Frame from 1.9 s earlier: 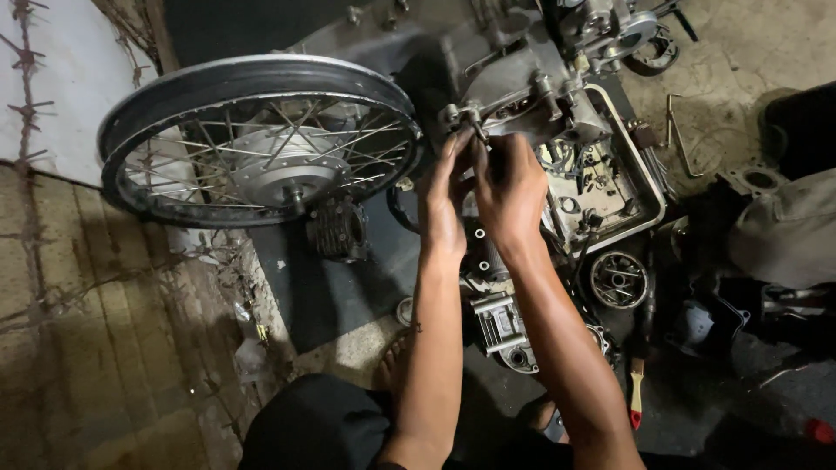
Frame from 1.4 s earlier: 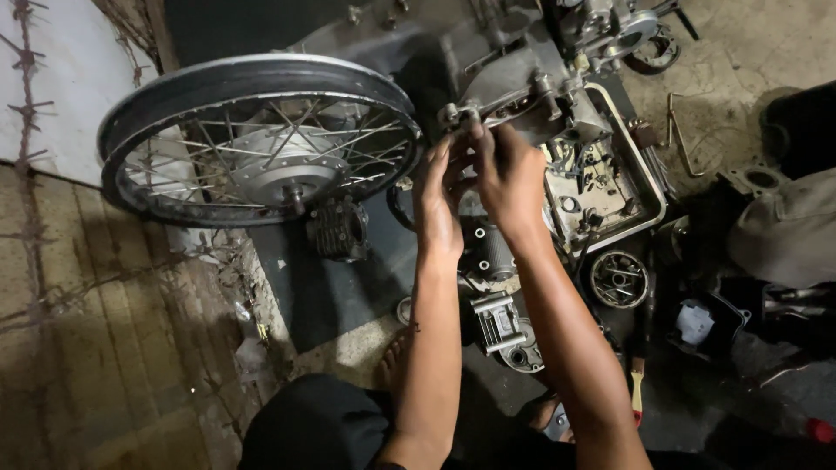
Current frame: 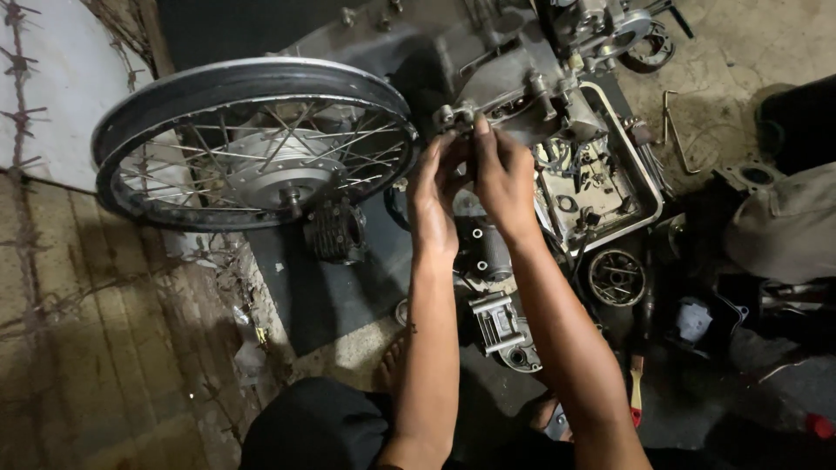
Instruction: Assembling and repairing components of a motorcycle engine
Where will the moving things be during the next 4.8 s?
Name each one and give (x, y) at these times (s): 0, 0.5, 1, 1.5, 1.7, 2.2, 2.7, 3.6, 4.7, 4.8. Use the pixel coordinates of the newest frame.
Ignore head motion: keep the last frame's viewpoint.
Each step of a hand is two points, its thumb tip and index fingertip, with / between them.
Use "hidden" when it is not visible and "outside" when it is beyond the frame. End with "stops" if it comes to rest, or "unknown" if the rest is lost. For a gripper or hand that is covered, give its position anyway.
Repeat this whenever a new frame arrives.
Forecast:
small metal bolt: (473, 129) (473, 129) (488, 128) (483, 129) (484, 137) (565, 215) (610, 260) hidden hidden hidden
left hand: (438, 151)/(453, 136) (443, 150)/(450, 138) (453, 148)/(453, 137) (453, 151)/(458, 140) (450, 153)/(455, 143) (488, 161)/(485, 159) (552, 195)/(552, 204) (556, 205)/(553, 212) (557, 225)/(552, 231) (565, 241)/(559, 244)
right hand: (477, 125)/(469, 156) (469, 138)/(479, 140) (484, 136)/(490, 141) (484, 135)/(480, 145) (476, 142)/(493, 140) (504, 192)/(518, 178) (609, 267)/(616, 259) (591, 272)/(596, 270) (591, 261)/(598, 258) (586, 254)/(590, 250)

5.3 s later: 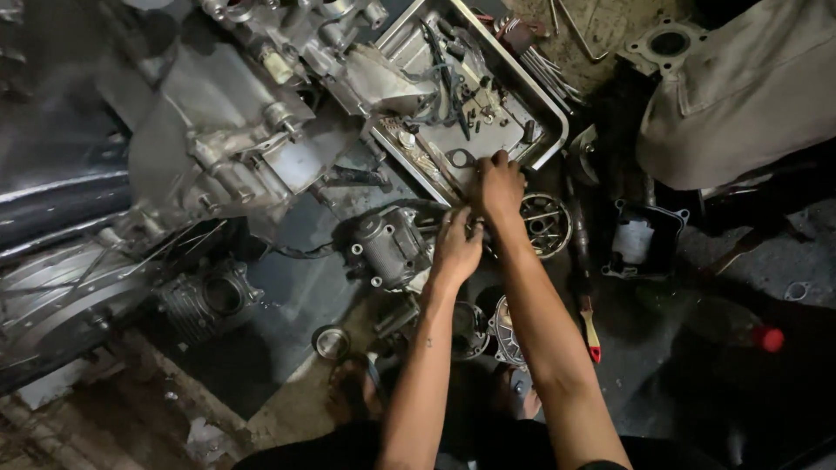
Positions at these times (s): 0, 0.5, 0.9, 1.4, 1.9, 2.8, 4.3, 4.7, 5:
long metal bolt: hidden hidden hidden hidden hidden hidden (164, 252) (125, 255) (139, 248)
left hand: (481, 227)/(471, 211) (482, 223)/(474, 221) (480, 222)/(474, 222) (483, 221)/(474, 214) (492, 236)/(481, 227) (482, 250)/(475, 235) (172, 275)/(192, 239) (122, 285)/(156, 226) (135, 274)/(159, 228)
right hand: (484, 176)/(482, 166) (480, 112)/(477, 86) (496, 102)/(492, 93) (495, 107)/(501, 99) (497, 154)/(499, 144) (470, 169)/(474, 161) (191, 284)/(202, 254) (131, 274)/(148, 254) (139, 265)/(167, 247)

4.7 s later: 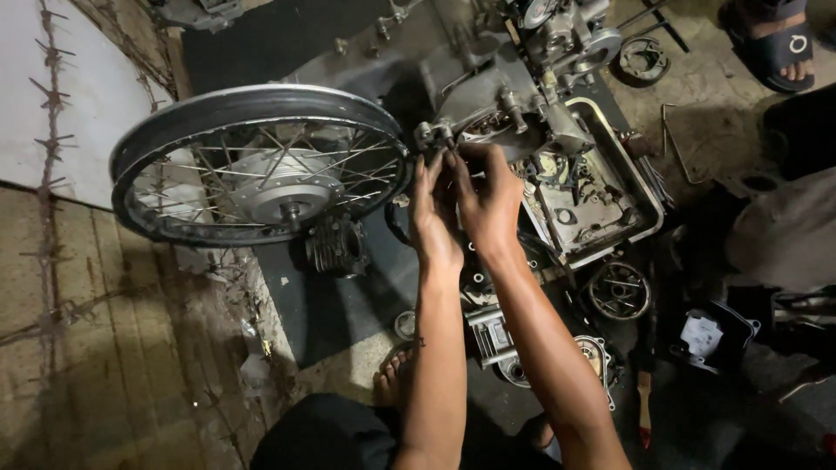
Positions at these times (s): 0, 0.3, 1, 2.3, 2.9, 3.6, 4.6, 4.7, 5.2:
long metal bolt: (452, 148) (458, 148) (466, 143) stops
right hand: (449, 159)/(461, 153) (453, 157)/(469, 154) (467, 148)/(464, 163) (467, 153)/(478, 149) (462, 157)/(479, 159) (457, 155)/(476, 153) (461, 148)/(482, 160) (458, 152)/(480, 153) (473, 141)/(476, 161)

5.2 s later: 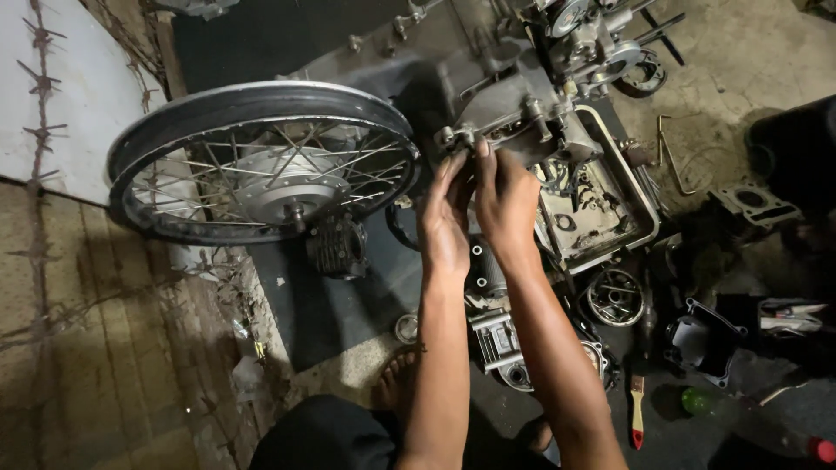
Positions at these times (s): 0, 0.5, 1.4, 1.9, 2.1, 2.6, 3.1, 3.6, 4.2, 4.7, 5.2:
right hand: (480, 149)/(480, 169) (477, 161)/(490, 171) (469, 158)/(484, 167) (473, 156)/(483, 163) (471, 159)/(484, 157) (471, 155)/(475, 159) (472, 148)/(468, 185) (478, 167)/(490, 158) (479, 161)/(491, 163) (482, 155)/(488, 171) (471, 163)/(488, 165)

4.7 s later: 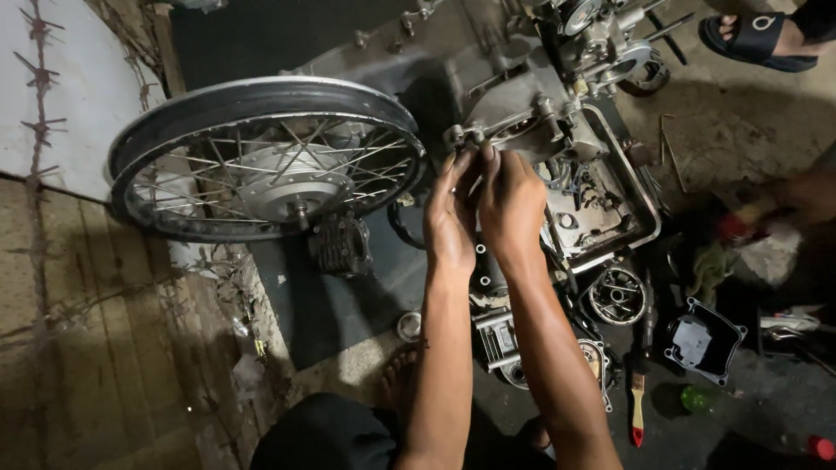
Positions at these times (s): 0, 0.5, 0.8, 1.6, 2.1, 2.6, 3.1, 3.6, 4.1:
right hand: (487, 154)/(493, 170) (476, 161)/(492, 164) (479, 156)/(489, 172) (484, 151)/(493, 175) (479, 157)/(493, 168) (483, 148)/(487, 176) (477, 157)/(488, 172) (484, 138)/(471, 189) (474, 162)/(493, 169)

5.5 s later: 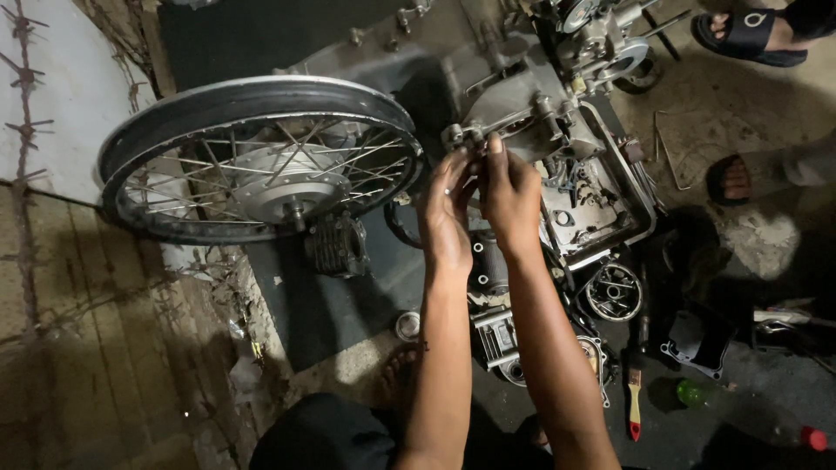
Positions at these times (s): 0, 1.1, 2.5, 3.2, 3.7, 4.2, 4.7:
long metal bolt: (482, 148) (561, 247) hidden hidden hidden hidden hidden
left hand: (447, 168)/(459, 151) (543, 231)/(541, 235) (544, 242)/(540, 249) (546, 237)/(539, 244) (544, 239)/(539, 246) (548, 237)/(543, 244) (551, 238)/(547, 245)
right hand: (494, 140)/(475, 173) (566, 244)/(564, 240) (562, 225)/(564, 221) (569, 207)/(563, 198) (572, 211)/(571, 199) (570, 220)/(576, 206) (585, 227)/(586, 217)

